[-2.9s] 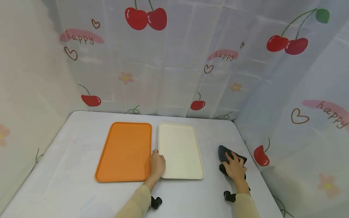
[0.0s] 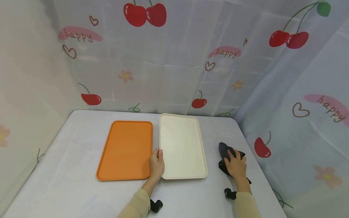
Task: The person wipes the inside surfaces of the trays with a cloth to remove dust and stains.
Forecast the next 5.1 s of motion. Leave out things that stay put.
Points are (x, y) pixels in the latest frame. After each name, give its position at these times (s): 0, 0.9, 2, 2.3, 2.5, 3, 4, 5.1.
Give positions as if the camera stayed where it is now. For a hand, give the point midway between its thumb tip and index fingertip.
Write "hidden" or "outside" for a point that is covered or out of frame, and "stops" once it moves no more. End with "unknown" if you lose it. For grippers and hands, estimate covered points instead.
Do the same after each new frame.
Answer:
cream rectangular tray: (182, 147) (183, 145) (182, 143) (184, 142) (184, 142) (185, 142) (187, 142) (190, 142)
dark gray cloth: (232, 159) (235, 143) (217, 125) (214, 123) (213, 122) (212, 121) (203, 119) (181, 118)
left hand: (164, 151) (163, 151) (157, 154) (158, 153) (159, 154) (159, 151) stops
right hand: (229, 154) (232, 137) (212, 119) (210, 118) (209, 117) (208, 115) (198, 113) (175, 115)

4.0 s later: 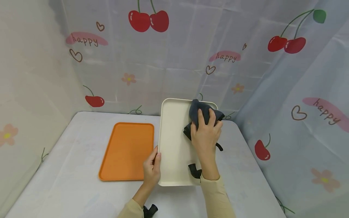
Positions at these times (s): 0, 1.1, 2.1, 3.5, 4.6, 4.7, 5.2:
dark gray cloth: (203, 120) (182, 119) (180, 118) (207, 121) (208, 122) (207, 122) (199, 123)
right hand: (198, 115) (176, 116) (174, 115) (202, 115) (204, 116) (203, 116) (194, 117)

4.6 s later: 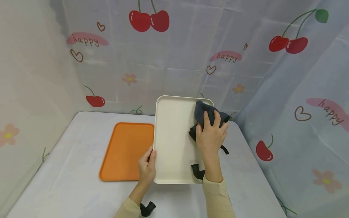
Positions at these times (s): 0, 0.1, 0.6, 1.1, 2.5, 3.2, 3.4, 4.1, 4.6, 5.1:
dark gray cloth: (209, 122) (208, 122) (200, 123) (187, 124) (174, 127) (178, 128) (181, 128) (194, 128) (204, 129) (208, 130)
right hand: (204, 116) (203, 117) (195, 118) (183, 120) (168, 124) (173, 125) (176, 125) (188, 124) (199, 124) (202, 125)

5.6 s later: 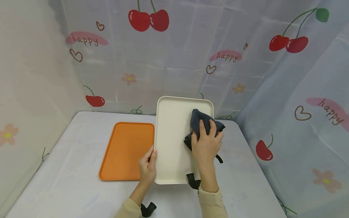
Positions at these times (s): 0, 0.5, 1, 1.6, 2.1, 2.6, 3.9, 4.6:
dark gray cloth: (204, 130) (199, 131) (192, 133) (181, 135) (172, 137) (171, 137) (185, 136) (200, 136)
right hand: (200, 125) (193, 127) (186, 128) (174, 131) (166, 135) (165, 135) (180, 133) (194, 132)

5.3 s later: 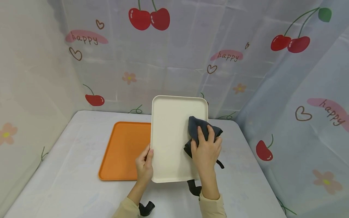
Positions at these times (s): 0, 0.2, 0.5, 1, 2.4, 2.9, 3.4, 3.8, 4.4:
dark gray cloth: (203, 137) (202, 137) (199, 138) (194, 139) (168, 143) (167, 143) (170, 143) (178, 142) (194, 141)
right hand: (198, 132) (197, 132) (194, 133) (188, 134) (163, 141) (161, 142) (165, 141) (172, 139) (189, 138)

